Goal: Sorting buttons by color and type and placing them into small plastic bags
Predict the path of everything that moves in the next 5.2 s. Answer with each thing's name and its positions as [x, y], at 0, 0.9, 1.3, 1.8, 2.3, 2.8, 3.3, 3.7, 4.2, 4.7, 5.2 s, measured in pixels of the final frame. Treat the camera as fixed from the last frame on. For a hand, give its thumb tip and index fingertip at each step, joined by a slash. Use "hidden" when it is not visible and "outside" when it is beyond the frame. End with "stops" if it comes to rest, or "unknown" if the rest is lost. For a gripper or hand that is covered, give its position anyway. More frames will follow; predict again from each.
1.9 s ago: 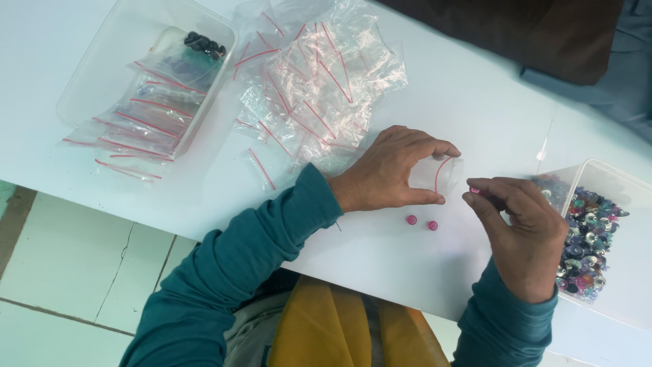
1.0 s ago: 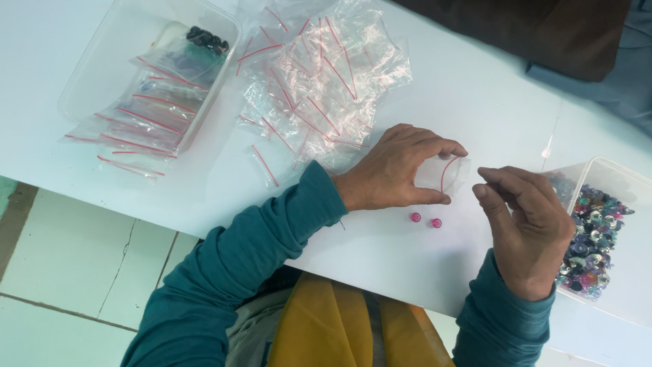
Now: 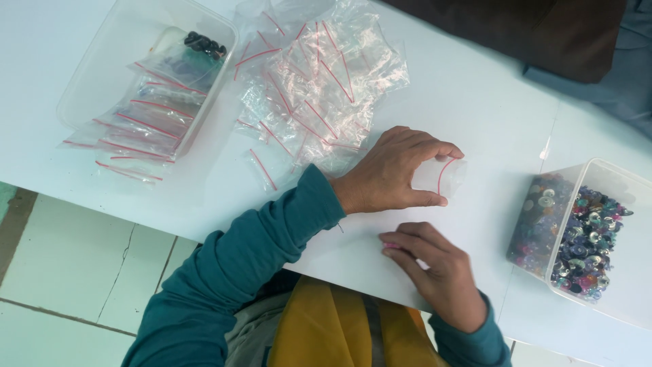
small zip bag for pink buttons: [440, 176] [434, 176] [435, 179] [452, 159] [467, 152] [478, 159] [473, 160] [471, 171] [469, 170] [464, 153] [469, 163]
pink button: [390, 246] [447, 172] hidden hidden hidden hidden hidden hidden hidden hidden hidden
pink button: hidden [470, 192] [461, 177] hidden hidden hidden hidden hidden hidden hidden hidden
left hand: [442, 205]/[458, 159] [440, 204]/[454, 158] [440, 206]/[456, 159] [448, 156]/[471, 142] [446, 167]/[442, 161] [450, 167]/[449, 161] [443, 190]/[434, 179] [445, 189]/[439, 178] [452, 172]/[445, 178] [448, 165]/[440, 171] [448, 168]/[440, 174]
right hand: [388, 251]/[384, 238] [462, 195]/[468, 176] [472, 191]/[480, 172] [456, 179]/[466, 157] [458, 165]/[455, 162] [461, 170]/[459, 168] [460, 169]/[457, 169] [452, 170]/[450, 169] [463, 171]/[461, 176] [465, 168]/[461, 178] [455, 172]/[456, 179]

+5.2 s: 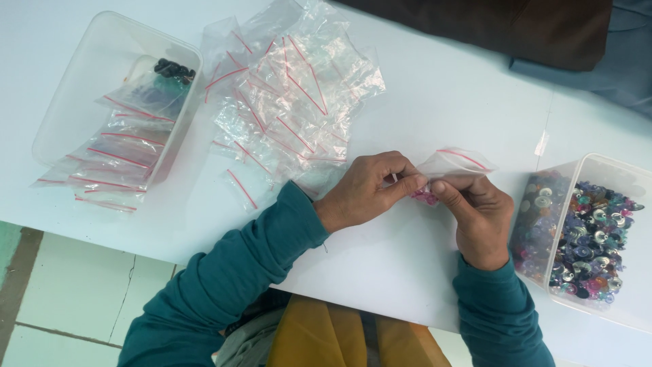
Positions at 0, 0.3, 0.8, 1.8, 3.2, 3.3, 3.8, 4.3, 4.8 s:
left hand: [422, 180]/[417, 186] [427, 188]/[421, 188] [420, 175]/[416, 182] [434, 199]/[425, 195] [431, 185]/[430, 177] [429, 182]/[429, 174] [429, 183]/[425, 178] [437, 195]/[434, 193] [436, 197]/[432, 193]
right hand: [433, 182]/[436, 188] [438, 178]/[438, 186] [442, 180]/[442, 183] [451, 177]/[447, 180] [430, 186]/[429, 188] [427, 186]/[428, 189] [429, 188]/[428, 190] [444, 184]/[444, 187] [442, 185]/[446, 186]

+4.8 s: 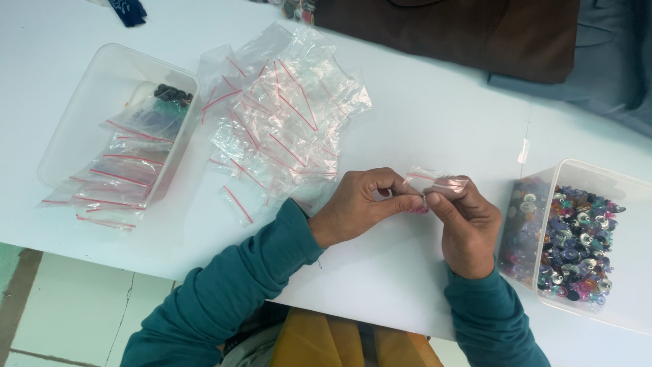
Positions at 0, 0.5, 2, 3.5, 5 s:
small zip bag for pink buttons: [431, 189] [428, 187] [426, 185] [420, 201] [421, 197]
left hand: [421, 205]/[418, 201] [418, 194]/[414, 190] [416, 194]/[411, 191] [413, 200]/[409, 197] [409, 189]/[408, 187]
right hand: [428, 193]/[431, 194] [415, 201]/[422, 194] [438, 192]/[441, 190] [429, 199]/[431, 195] [388, 211]/[393, 207]

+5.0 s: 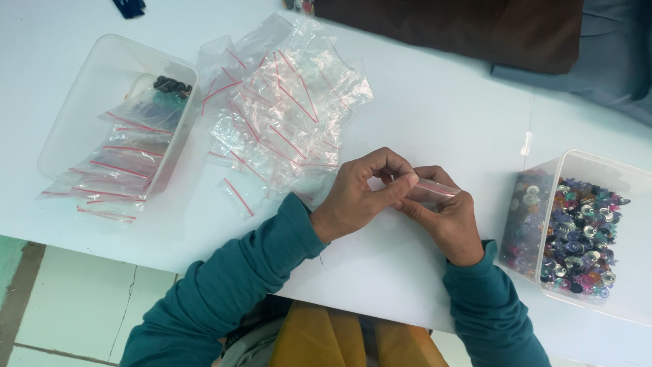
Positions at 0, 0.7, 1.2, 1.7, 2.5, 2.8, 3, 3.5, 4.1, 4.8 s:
small zip bag for pink buttons: [425, 191] [420, 175] [422, 176] [429, 167] [371, 146] [209, 91] [133, 76] [144, 105] [137, 101] [137, 122]
zip bag of black buttons: [164, 91] [164, 91] [164, 91] [164, 91] [164, 91] [164, 91] [164, 91] [143, 103] [152, 104] [149, 125]
bunch of filled zip bags: [117, 164] [117, 164] [117, 164] [117, 164] [117, 164] [145, 174] [159, 164] [141, 175] [98, 192] [129, 176]
left hand: [412, 182]/[411, 181] [418, 190]/[411, 174] [410, 180]/[408, 175] [407, 187]/[402, 183] [171, 175]/[178, 150] [135, 144]/[146, 114] [144, 125]/[155, 106] [129, 108]/[130, 109] [113, 250]/[76, 141] [118, 166]/[122, 160]
right hand: [391, 205]/[396, 201] [403, 189]/[405, 192] [408, 189]/[413, 189] [419, 187]/[422, 182] [370, 161]/[373, 156] [216, 109]/[213, 97] [134, 78]/[137, 71] [140, 131]/[152, 96] [149, 101]/[147, 93] [134, 131]/[156, 124]

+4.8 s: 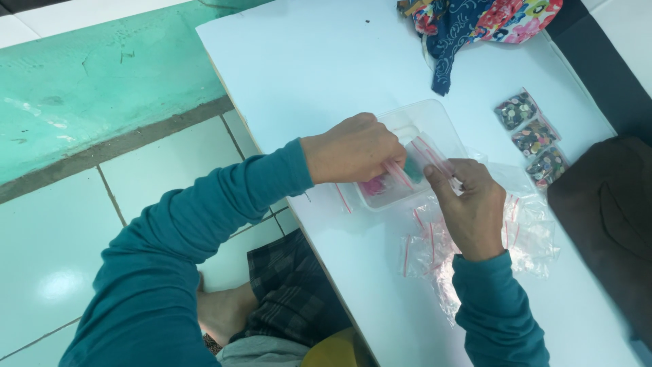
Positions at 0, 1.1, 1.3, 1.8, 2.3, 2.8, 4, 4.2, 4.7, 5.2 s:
small zip bag for pink buttons: [433, 160] [413, 154] [413, 154] [430, 165] [411, 172] [413, 170] [415, 160] stops
zip bag of black buttons: [427, 163] hidden hidden [406, 174] [402, 177] [400, 173] [405, 167] stops
bunch of filled zip bags: [382, 177] [375, 172] [374, 172] [373, 183] [380, 183] [375, 189] [353, 167] stops
left hand: [384, 167]/[391, 166] [365, 163]/[376, 167] [367, 162]/[382, 159] [357, 179]/[398, 157] [404, 205]/[422, 149] [423, 208]/[428, 154] outside outside outside outside
right hand: [430, 165]/[437, 170] [391, 196]/[397, 147] [390, 191]/[392, 153] [419, 176]/[420, 151] [396, 205]/[408, 176] [412, 215]/[423, 170] outside outside outside outside

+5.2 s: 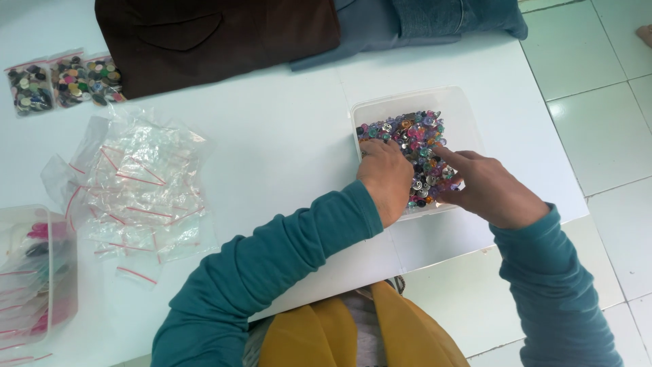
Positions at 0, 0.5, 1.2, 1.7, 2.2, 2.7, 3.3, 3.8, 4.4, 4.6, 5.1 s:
dark round button: hidden hidden hidden hidden hidden [271, 166] [265, 167] [261, 166] [256, 165] stops
dark round button: hidden hidden hidden hidden [426, 180] [282, 165] [280, 163] stops
left hand: [392, 184]/[389, 152] [392, 162]/[396, 132] [396, 156]/[422, 152] [380, 182]/[379, 182] [382, 178]/[379, 180] [266, 171]/[263, 169] [261, 169]/[259, 167] [301, 156]/[298, 150] [395, 180]/[394, 183] [399, 174]/[395, 179] [410, 172]/[404, 170]
right hand: [441, 196]/[433, 149] [419, 181]/[421, 136] [459, 166]/[445, 149] [441, 186]/[433, 172] [433, 184]/[428, 173] [292, 163]/[281, 160] [289, 160]/[279, 155] [321, 166]/[309, 154] [432, 197]/[425, 184] [430, 196]/[424, 180] [435, 177]/[429, 167]

